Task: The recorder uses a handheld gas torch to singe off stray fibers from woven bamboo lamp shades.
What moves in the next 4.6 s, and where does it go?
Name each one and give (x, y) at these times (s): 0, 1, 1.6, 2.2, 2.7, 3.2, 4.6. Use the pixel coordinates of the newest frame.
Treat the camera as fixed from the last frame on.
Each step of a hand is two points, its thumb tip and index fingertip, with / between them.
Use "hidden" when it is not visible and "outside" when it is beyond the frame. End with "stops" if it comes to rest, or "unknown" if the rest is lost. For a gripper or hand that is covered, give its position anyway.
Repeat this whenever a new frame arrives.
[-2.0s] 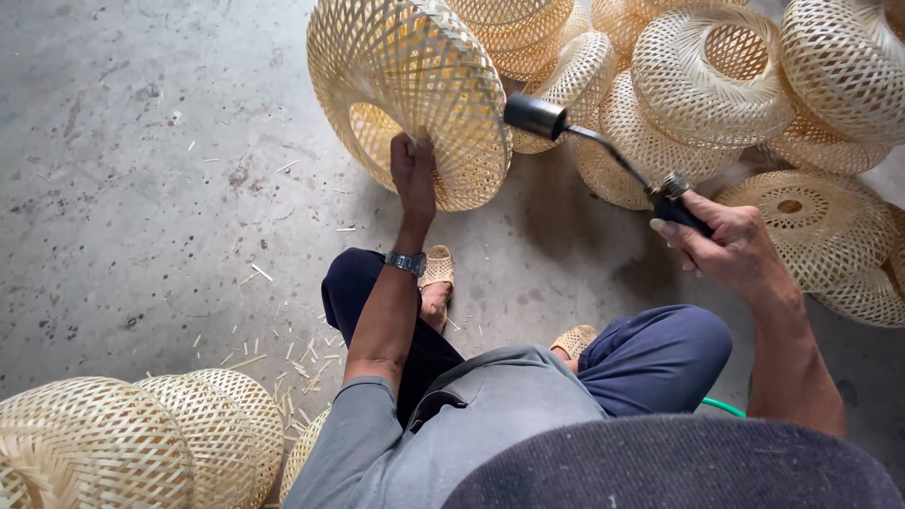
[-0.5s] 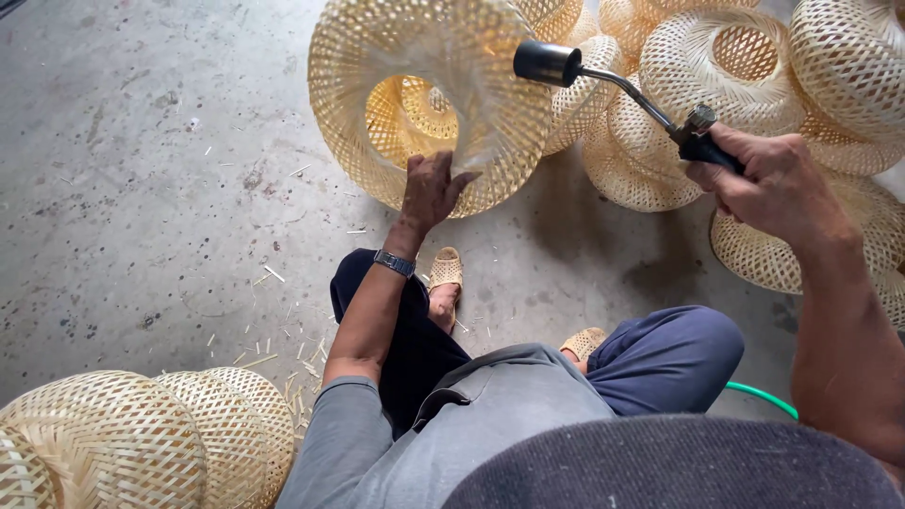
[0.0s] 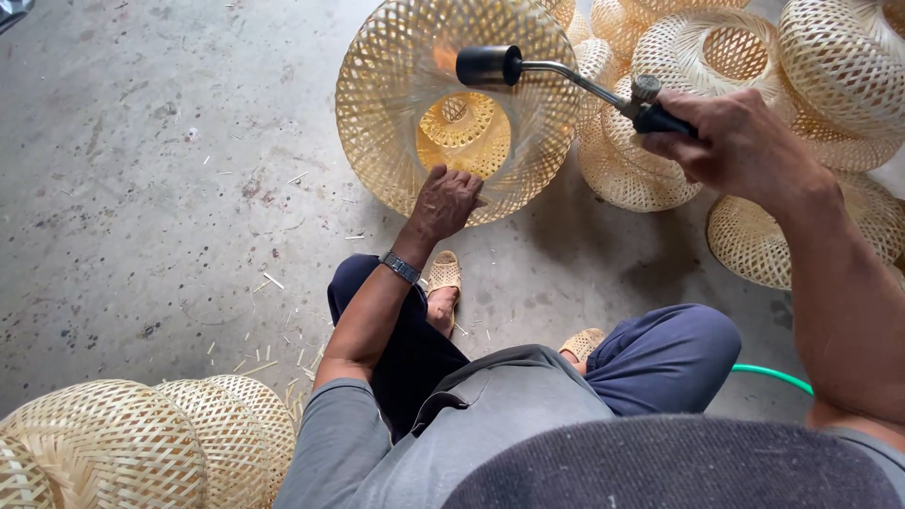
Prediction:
handheld gas torch: (594, 89) (725, 86) (702, 83) (699, 106) (683, 131) (662, 136) (659, 91)
woven bamboo lamp shade: (457, 106) (452, 123) (420, 140) (407, 136) (396, 112) (391, 107) (408, 112)
left hand: (485, 201)/(473, 188) (449, 223)/(462, 177) (366, 178)/(382, 143) (337, 181)/(359, 151) (331, 146)/(358, 117) (329, 167)/(353, 135) (345, 161)/(375, 141)
right hand: (648, 145)/(652, 120) (801, 143)/(793, 121) (773, 143)/(762, 141) (772, 157)/(758, 135) (755, 177)/(744, 161) (723, 184)/(709, 156) (716, 149)/(701, 132)

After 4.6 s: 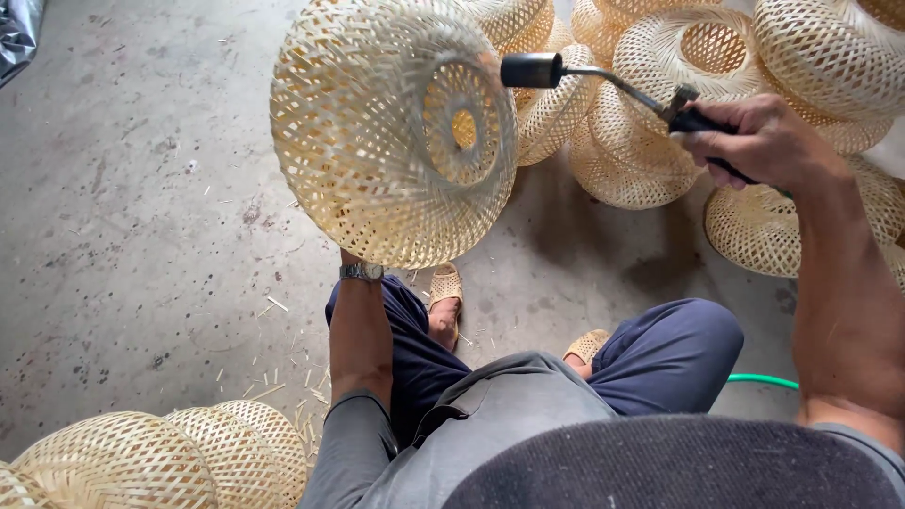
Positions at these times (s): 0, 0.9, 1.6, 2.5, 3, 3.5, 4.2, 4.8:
handheld gas torch: (632, 91) (612, 69) (633, 75) (605, 123) (622, 145) (606, 168) (599, 131) (586, 190)
woven bamboo lamp shade: (394, 130) (429, 143) (431, 155) (416, 154) (391, 148) (377, 137) (398, 140) (378, 125)
left hand: (337, 182)/(365, 160) (350, 165)/(378, 158) (367, 165)/(380, 140) (349, 162)/(377, 149) (322, 203)/(354, 185) (295, 219)/(328, 196) (317, 160)/(343, 135) (330, 169)/(350, 149)
right hand: (692, 142)/(676, 127) (688, 114)/(671, 87) (711, 112)/(691, 86) (673, 158)/(658, 138) (680, 182)/(668, 172) (665, 201)/(650, 182) (652, 165)/(642, 132) (643, 230)/(631, 208)

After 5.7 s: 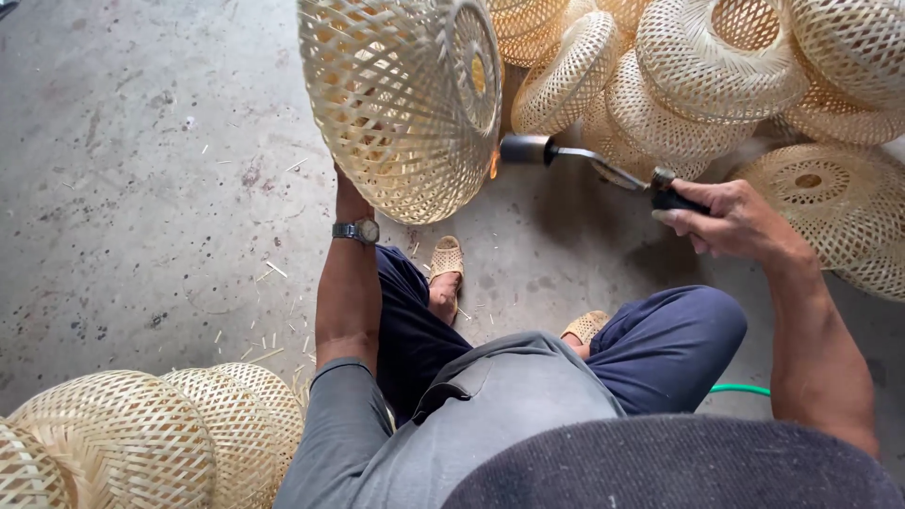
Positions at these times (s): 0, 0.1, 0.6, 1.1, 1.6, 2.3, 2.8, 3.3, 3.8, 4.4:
handheld gas torch: (615, 170) (614, 173) (624, 164) (621, 173) (624, 143) (620, 204) (618, 176) (613, 167) (600, 169) (655, 109)
woven bamboo lamp shade: (400, 96) (410, 101) (417, 97) (419, 98) (427, 110) (407, 99) (418, 101) (408, 90) (416, 101) (444, 125)
left hand: (339, 112)/(360, 90) (340, 112)/(356, 87) (346, 97)/(377, 77) (346, 97)/(380, 94) (352, 125)/(381, 106) (342, 121)/(373, 106) (329, 98)/(378, 106) (336, 109)/(373, 88) (366, 115)/(389, 111) (382, 137)/(391, 114)
right hand: (668, 223)/(659, 195) (674, 217)/(662, 190) (684, 215)/(672, 191) (680, 228)/(670, 199) (685, 190)/(669, 173) (678, 242)/(665, 214) (673, 225)/(664, 210) (667, 227)/(652, 203) (661, 221)/(643, 197) (732, 164)/(710, 133)

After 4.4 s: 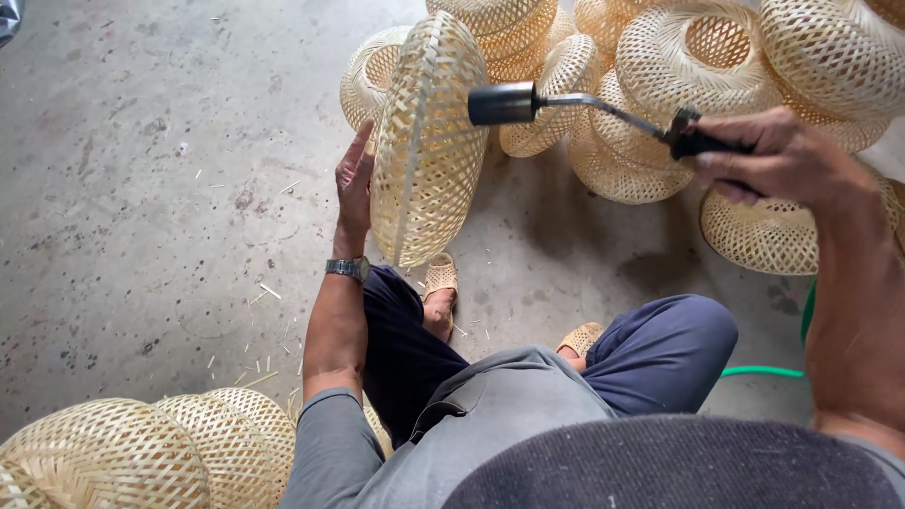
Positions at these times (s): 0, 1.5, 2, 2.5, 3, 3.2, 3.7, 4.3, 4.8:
handheld gas torch: (629, 117) (661, 169) (634, 138) (630, 134) (631, 147) (617, 90) (592, 168) (507, 49) (450, 79)
woven bamboo lamp shade: (428, 139) (394, 127) (390, 135) (391, 132) (399, 130) (418, 137) (345, 137) (259, 183) (229, 292)
left hand: (368, 152)/(376, 130) (327, 207)/(364, 202) (307, 228)/(347, 217) (302, 227)/(344, 214) (306, 218)/(347, 202) (305, 195)/(349, 178) (297, 158)/(330, 133) (155, 231)/(175, 197) (209, 300)/(153, 283)
right hand: (704, 167)/(683, 139) (723, 200)/(710, 198) (693, 177)/(686, 150) (684, 175)/(675, 155) (686, 180)/(674, 168) (682, 136)/(669, 119) (655, 194)/(642, 169) (558, 111)/(567, 115) unknown

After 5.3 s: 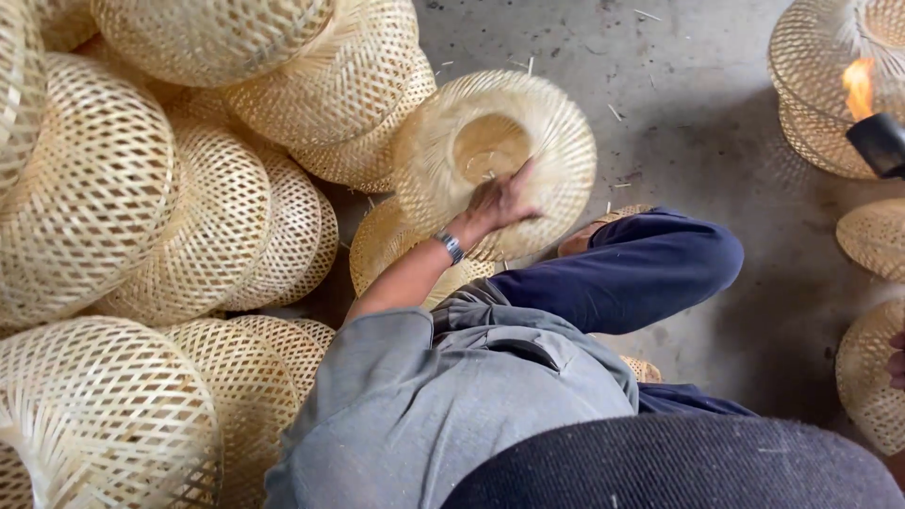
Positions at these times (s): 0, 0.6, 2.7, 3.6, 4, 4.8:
handheld gas torch: (884, 148) outside outside outside outside outside
woven bamboo lamp shade: (495, 165) (429, 223) hidden hidden hidden hidden
woven bamboo lamp shade: outside outside outside outside outside (831, 254)
left hand: (543, 216)/(534, 151) (443, 277)/(455, 242) (562, 370)/(570, 359) outside outside (819, 290)/(818, 258)
right hand: (897, 299)/(882, 334) outside outside outside outside outside

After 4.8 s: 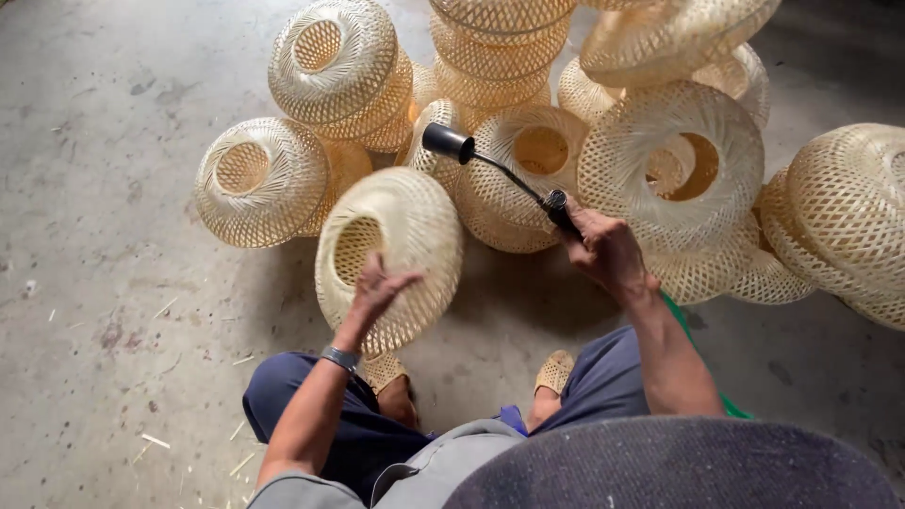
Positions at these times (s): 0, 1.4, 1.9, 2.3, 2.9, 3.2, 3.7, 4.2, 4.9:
handheld gas torch: (512, 177) (488, 193) (488, 202) (476, 199) (454, 190) (450, 175) (442, 151) (419, 161) (456, 220)
woven bamboo lamp shade: (389, 259) (328, 186) (318, 205) (282, 199) (279, 200) (298, 198) (322, 198) (352, 204) (401, 233)
left hand: (418, 274)/(392, 266) (271, 214)/(301, 201) (336, 228)/(325, 208) (376, 245)/(336, 217) (383, 254)/(351, 223) (386, 262)/(362, 230) (394, 271)/(379, 245) (402, 260)/(401, 240) (446, 294)/(439, 258)
right hand: (563, 232)/(565, 199) (542, 250)/(543, 232) (543, 252)/(545, 229) (530, 249)/(533, 223) (505, 240)/(511, 209) (499, 227)/(504, 189) (496, 204)/(496, 173) (474, 209)/(480, 179) (502, 253)/(500, 225)

